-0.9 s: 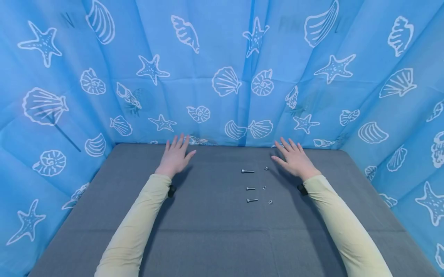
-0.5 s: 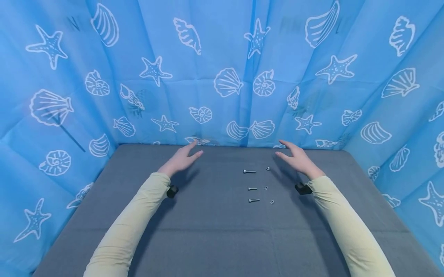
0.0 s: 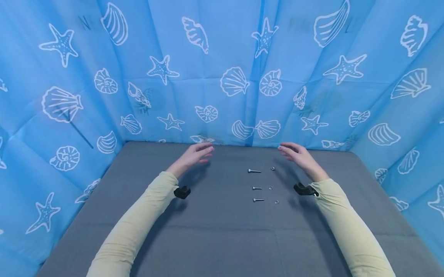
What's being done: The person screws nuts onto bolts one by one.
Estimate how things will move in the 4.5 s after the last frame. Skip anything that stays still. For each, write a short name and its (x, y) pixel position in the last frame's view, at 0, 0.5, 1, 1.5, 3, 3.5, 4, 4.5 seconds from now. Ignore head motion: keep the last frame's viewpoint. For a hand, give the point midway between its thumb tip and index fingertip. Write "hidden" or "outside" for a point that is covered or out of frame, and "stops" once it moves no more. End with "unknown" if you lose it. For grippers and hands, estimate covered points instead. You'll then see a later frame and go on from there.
left hand: (217, 146) (226, 150) (237, 160) (246, 163) (253, 171) stops
right hand: (286, 145) (283, 152) (282, 156) (281, 160) (277, 170) stops

